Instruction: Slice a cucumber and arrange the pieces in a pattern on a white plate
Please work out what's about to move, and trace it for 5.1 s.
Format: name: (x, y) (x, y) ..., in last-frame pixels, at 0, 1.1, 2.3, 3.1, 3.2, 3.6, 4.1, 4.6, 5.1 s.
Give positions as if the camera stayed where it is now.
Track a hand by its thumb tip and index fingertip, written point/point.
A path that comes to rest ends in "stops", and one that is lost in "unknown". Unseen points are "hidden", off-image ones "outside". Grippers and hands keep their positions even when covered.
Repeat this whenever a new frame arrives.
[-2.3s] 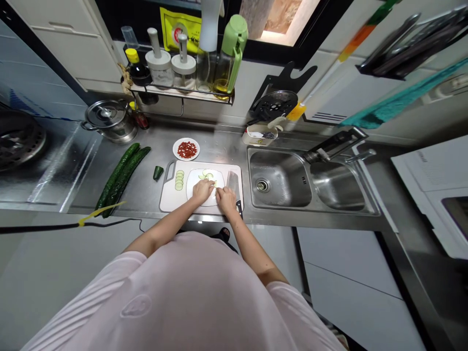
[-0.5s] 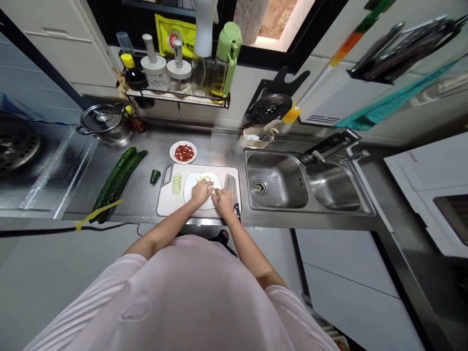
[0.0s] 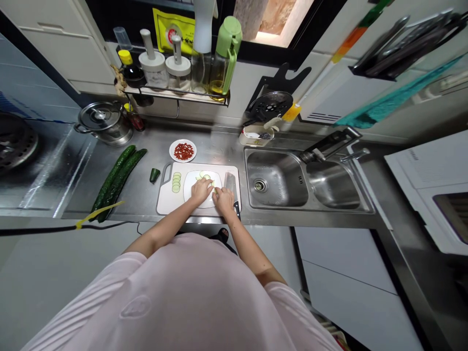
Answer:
thin cucumber slice: (175, 189) (175, 189) (175, 189) (175, 189) (175, 189) (175, 189) (179, 187) (197, 183) (200, 181)
left hand: (213, 186)/(213, 181) (214, 186)/(213, 182) (211, 187)/(211, 183) (186, 196)/(186, 193) (179, 193)/(178, 191) (176, 191)/(171, 189) (178, 186)/(174, 186) (195, 184)/(192, 180) (193, 179)/(193, 181)
right hand: (215, 193)/(216, 190) (214, 193)/(216, 191) (217, 192)/(218, 188) (217, 194)/(217, 191) (217, 193)/(216, 191) (217, 194)/(216, 191) (216, 192)/(215, 189) (204, 181)/(202, 177) (206, 181)/(204, 182)

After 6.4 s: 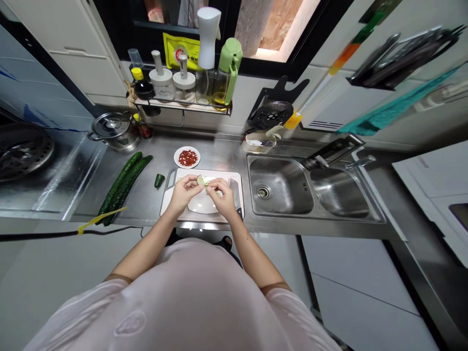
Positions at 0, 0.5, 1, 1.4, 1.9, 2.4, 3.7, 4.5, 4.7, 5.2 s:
thin cucumber slice: (201, 181) (202, 182) (203, 183) (203, 183) (207, 185) (217, 190) (218, 194) stops
left hand: (204, 187)/(201, 179) (204, 187)/(200, 180) (206, 188)/(201, 181) (206, 187)/(201, 181) (209, 190)/(205, 181) (213, 192)/(210, 190) (213, 196)/(217, 193) stops
right hand: (208, 188)/(207, 189) (208, 189)/(207, 190) (208, 190)/(208, 192) (208, 189)/(208, 191) (214, 189)/(216, 191) (221, 189)/(221, 189) (221, 190)/(222, 188) (226, 192)/(226, 193) stops

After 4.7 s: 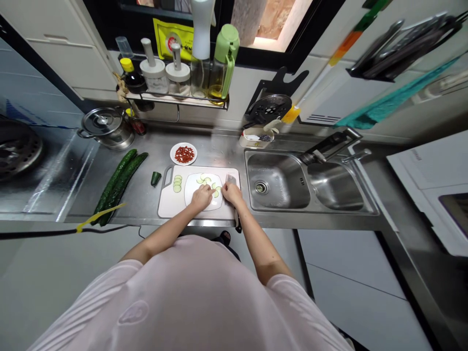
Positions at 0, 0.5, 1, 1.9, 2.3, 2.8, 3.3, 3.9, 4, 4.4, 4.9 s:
thin cucumber slice: (177, 188) (177, 188) (177, 188) (177, 188) (177, 188) (177, 188) (177, 188) (177, 188) (175, 188) (177, 187) (196, 186)
left hand: (210, 194)/(215, 190) (210, 194)/(216, 191) (210, 194)/(216, 190) (210, 195)/(215, 191) (211, 195)/(215, 191) (210, 195)/(215, 191) (206, 197)/(211, 194) (176, 190)/(172, 187) (176, 191)/(171, 188) (177, 189)/(175, 187) (193, 187)/(193, 183)
right hand: (223, 188)/(223, 189) (224, 187)/(223, 188) (223, 187)/(223, 188) (222, 187)/(223, 187) (219, 192)/(217, 190) (220, 192)/(218, 187) (224, 191)/(222, 187) (224, 190)/(221, 186) (224, 190)/(220, 187) (223, 190)/(220, 187) (203, 187)/(200, 182)

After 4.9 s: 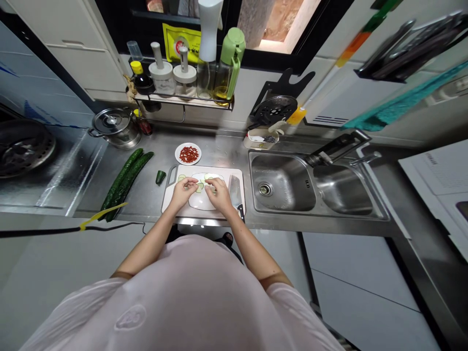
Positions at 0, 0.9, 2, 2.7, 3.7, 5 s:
thin cucumber slice: (200, 185) (204, 186) (206, 189) (205, 198) stops
left hand: (197, 186)/(197, 182) (203, 184)/(204, 182) (206, 193)/(207, 185) (202, 199)/(206, 194) stops
right hand: (208, 187)/(205, 182) (209, 187)/(206, 188) (209, 194)/(208, 194) (208, 201)/(208, 203) (207, 205)/(206, 204) (206, 206)/(206, 205)

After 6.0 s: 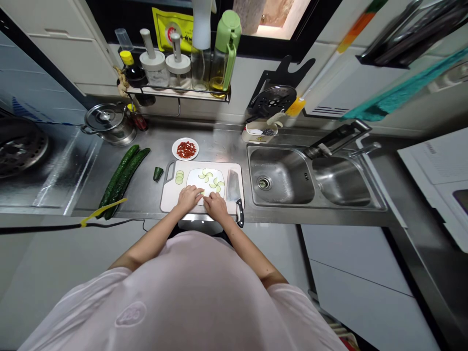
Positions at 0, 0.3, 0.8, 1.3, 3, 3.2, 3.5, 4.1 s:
thin cucumber slice: (179, 180) (179, 180) (179, 180) (179, 180) (179, 178) (180, 178) (190, 179) (200, 179)
left hand: (202, 195)/(203, 191) (202, 195)/(203, 191) (202, 195)/(203, 191) (202, 195)/(203, 191) (178, 181)/(176, 181) (180, 178)/(177, 178) (188, 179)/(186, 176) (198, 178)/(196, 176)
right hand: (205, 201)/(205, 200) (205, 201)/(205, 200) (204, 200)/(204, 199) (204, 201)/(204, 200) (210, 197)/(207, 195) (209, 195)/(207, 193) (205, 185)/(203, 179) (203, 177)/(201, 179)

